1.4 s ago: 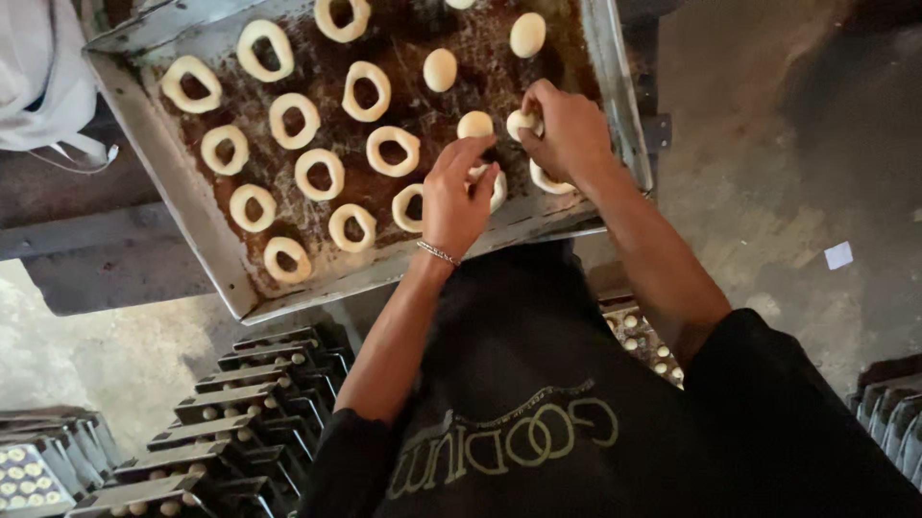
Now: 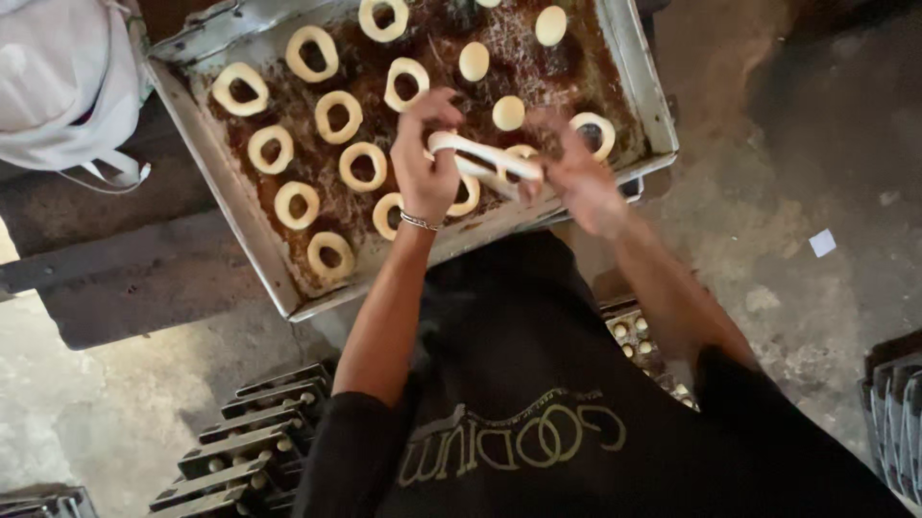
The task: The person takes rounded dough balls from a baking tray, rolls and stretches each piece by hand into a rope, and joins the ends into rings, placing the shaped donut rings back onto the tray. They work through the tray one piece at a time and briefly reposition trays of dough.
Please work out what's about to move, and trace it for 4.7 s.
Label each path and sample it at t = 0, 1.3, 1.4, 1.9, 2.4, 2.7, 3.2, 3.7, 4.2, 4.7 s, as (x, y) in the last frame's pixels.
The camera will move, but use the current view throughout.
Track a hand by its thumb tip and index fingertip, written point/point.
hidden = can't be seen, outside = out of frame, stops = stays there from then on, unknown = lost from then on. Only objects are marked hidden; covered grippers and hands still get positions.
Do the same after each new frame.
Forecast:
dough piece: (483, 158) (567, 77) stops
dough piece: (509, 112) (491, 138) (477, 141) (436, 185) (440, 164) (489, 136) (494, 113) (492, 106) stops
dough piece: (474, 60) (474, 60) (474, 60) (474, 60) (474, 60) (474, 60) (474, 60) (463, 87) (469, 147) (458, 146)
left hand: (448, 151)/(460, 109) (478, 143)/(473, 113) (473, 149)/(466, 119) (432, 181)/(408, 148) (416, 140)/(417, 102) (450, 143)/(447, 84) (484, 135)/(485, 114) (450, 124)/(439, 95) (472, 162)/(457, 132) (439, 129)/(409, 89)
right hand: (533, 168)/(525, 113) (493, 148)/(497, 124) (483, 154)/(484, 130) (450, 188)/(434, 144) (503, 176)/(469, 128) (549, 148)/(527, 91) (520, 125)/(499, 103) (464, 101)/(472, 74) (485, 137)/(481, 82) (518, 125)/(491, 87)

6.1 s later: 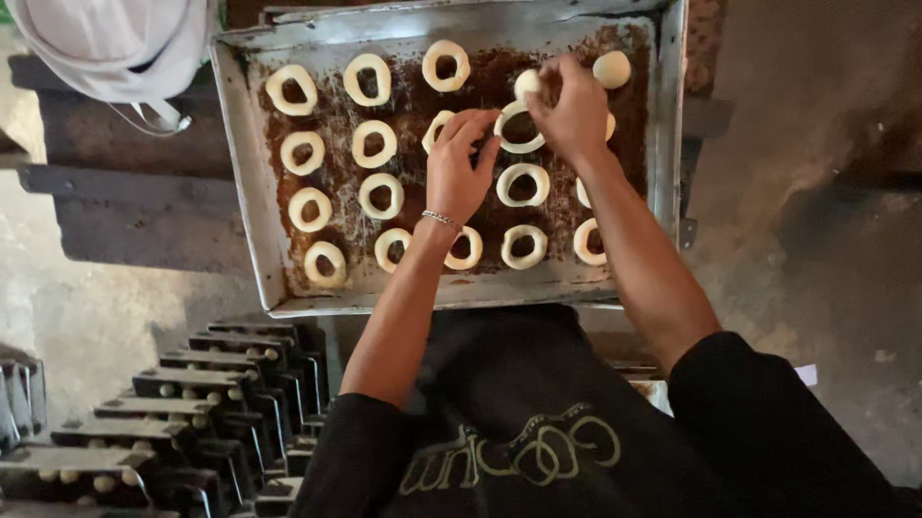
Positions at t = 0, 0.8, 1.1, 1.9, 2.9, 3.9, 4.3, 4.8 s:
dough piece: (529, 85) (456, 211) (457, 190) (518, 57) stops
dough piece: (611, 69) (611, 69) (611, 69) (611, 69) (484, 209) (463, 237) (525, 187) (600, 77)
left hand: (497, 137)/(500, 113) (443, 168)/(437, 145) (450, 161)/(446, 120) (494, 80)/(505, 55) (477, 213)/(476, 177) (461, 209)/(456, 181) (498, 162)/(518, 140) (572, 80)/(587, 61)
right hand: (528, 94)/(547, 75) (533, 238)/(524, 177) (514, 203)/(511, 154) (541, 67)/(532, 40) (482, 221)/(479, 189) (496, 284)/(502, 206) (577, 202)/(568, 164) (622, 85)/(613, 60)

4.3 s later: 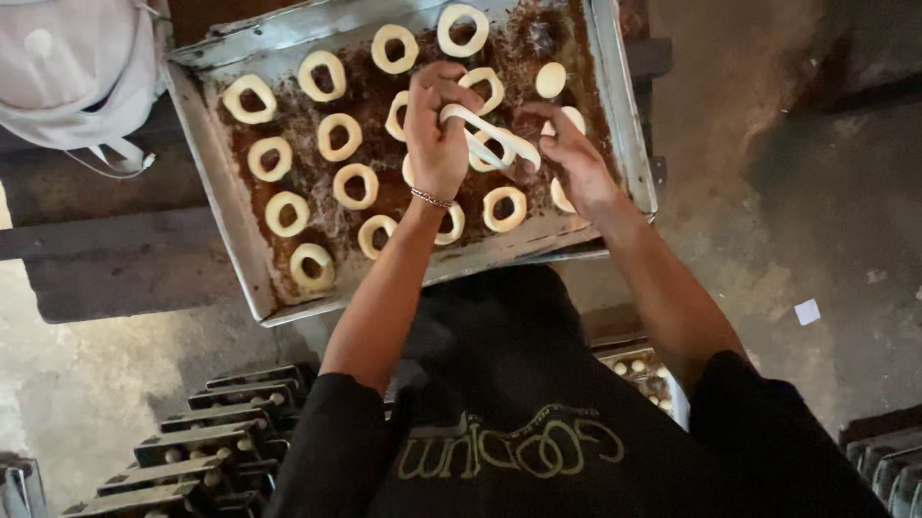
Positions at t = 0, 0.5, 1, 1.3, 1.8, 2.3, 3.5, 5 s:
dough piece: (491, 138) (540, 32) (531, 18) stops
dough piece: (550, 79) (550, 79) (550, 79) (536, 93) (506, 152) (504, 143) (547, 77) (546, 75)
left hand: (461, 126)/(475, 97) (515, 42)/(525, 21) (523, 63)/(521, 40) (523, 97)/(526, 72) (502, 157)/(505, 125) (489, 136)/(478, 96) (521, 104)/(529, 80) (543, 136)/(539, 86)
right hand: (544, 144)/(527, 113) (563, 39)/(549, 17) (548, 91)/(562, 67) (535, 108)/(550, 82) (516, 164)/(527, 112) (555, 175)/(548, 119) (565, 83)/(556, 61) (589, 147)/(597, 130)

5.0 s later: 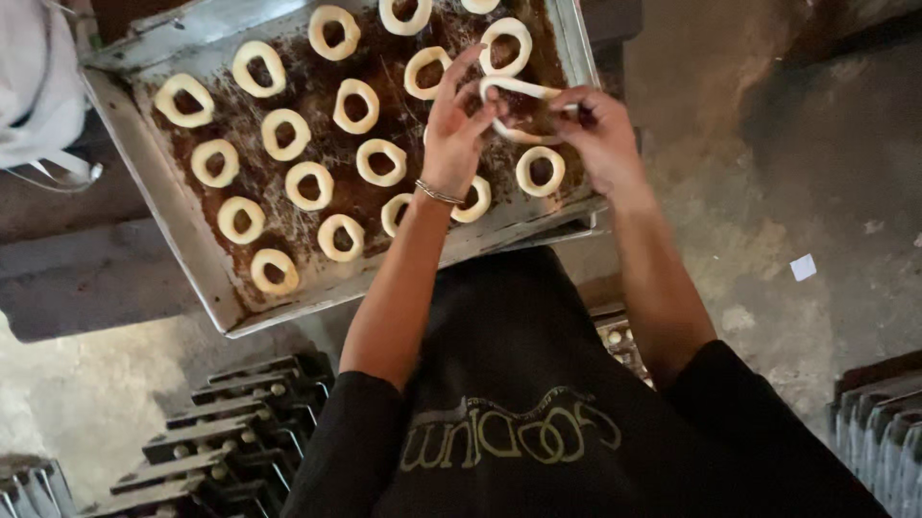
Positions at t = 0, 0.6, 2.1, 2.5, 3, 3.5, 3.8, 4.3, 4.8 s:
metal baking tray: (360, 129) (360, 129) (375, 112) (282, 242) stops
metal baking tray: hidden hidden hidden hidden outside outside outside (21, 386) (354, 173)
left hand: (501, 113)/(491, 58) (493, 154)/(497, 132) (303, 435)/(289, 422) outside outside (354, 506)/(347, 512) outside outside outside/(284, 517)
right hand: (554, 120)/(560, 100) (543, 95)/(538, 65) (495, 118)/(499, 57) (293, 315)/(298, 311) outside outside outside (83, 273)/(87, 265) (452, 210)/(455, 206)

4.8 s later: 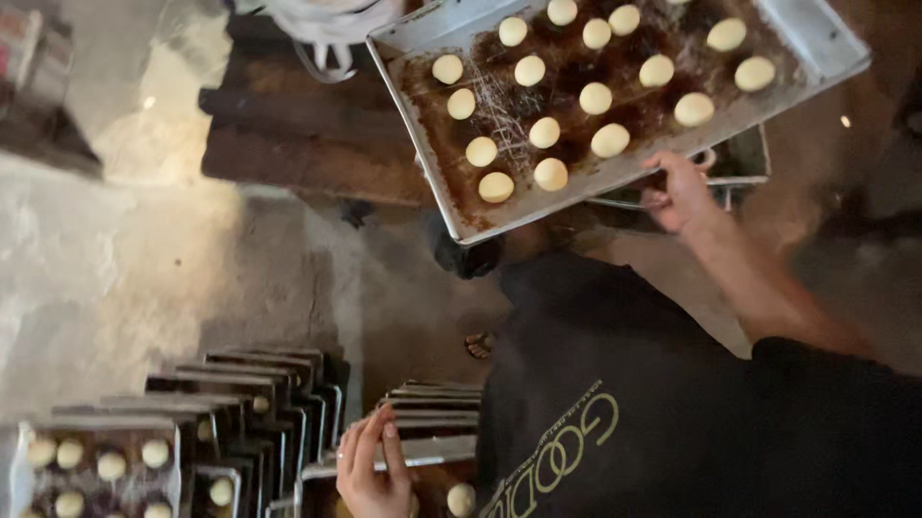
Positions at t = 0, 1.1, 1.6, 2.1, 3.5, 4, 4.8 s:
metal baking tray: (605, 86) (618, 56) stops
dough piece: (448, 68) (448, 68) (448, 68) (518, 54) (531, 38) (510, 40) (529, 7)
left hand: (385, 421)/(385, 407) (523, 242)/(523, 223) (418, 156)/(409, 177) (380, 80)/(376, 74) (510, 1)/outside (494, 9)/outside outside
right hand: (647, 161)/(647, 161) (696, 124)/(688, 119) (735, 118)/(731, 126) (516, 6)/outside (526, 13)/outside (516, 34)/outside outside

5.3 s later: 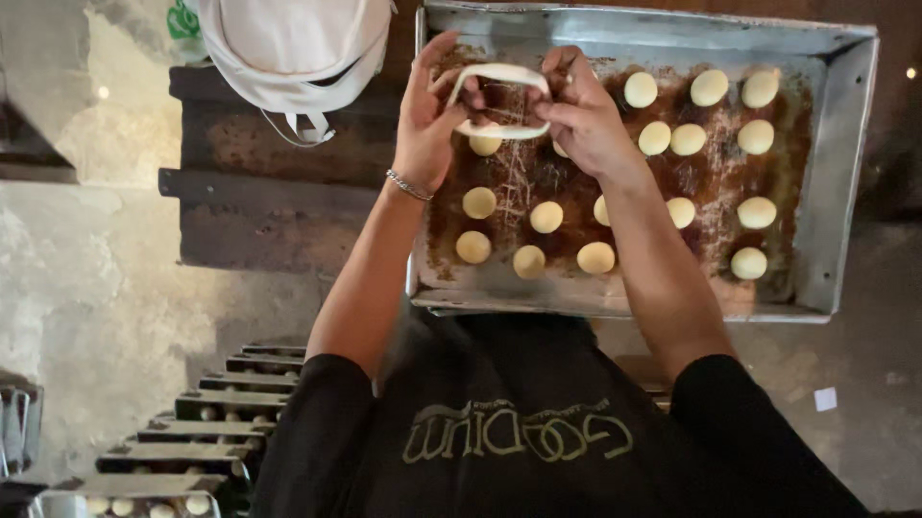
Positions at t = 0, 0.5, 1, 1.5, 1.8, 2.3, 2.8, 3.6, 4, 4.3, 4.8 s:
dough piece: (503, 101) (476, 71) (477, 82) stops
dough piece: (484, 141) (484, 141) (474, 150) (534, 156) (533, 151) (519, 142) (476, 133) (476, 142) stops
dough piece: (480, 203) (480, 203) (480, 203) (480, 203) (480, 203) (480, 203) (480, 203) (474, 209) (516, 206) (535, 218) (511, 197)
left hand: (468, 116)/(455, 40) (452, 88)/(451, 63) (461, 136)/(472, 113) (535, 173)/(545, 139) (513, 138)/(520, 92) (468, 131)/(490, 89) (458, 139)/(449, 102) (464, 184)/(471, 163) (519, 212)/(532, 179) (533, 241)/(543, 198) (452, 171)/(461, 143)
right hand: (535, 107)/(542, 73) (490, 79)/(469, 48) (476, 162)/(486, 132) (535, 163)/(566, 124) (560, 201)/(570, 139) (564, 147)/(539, 148) (507, 139)/(504, 118) (486, 217)/(501, 195) (535, 223)/(555, 178) (532, 203)/(568, 146) (570, 209)/(540, 140)

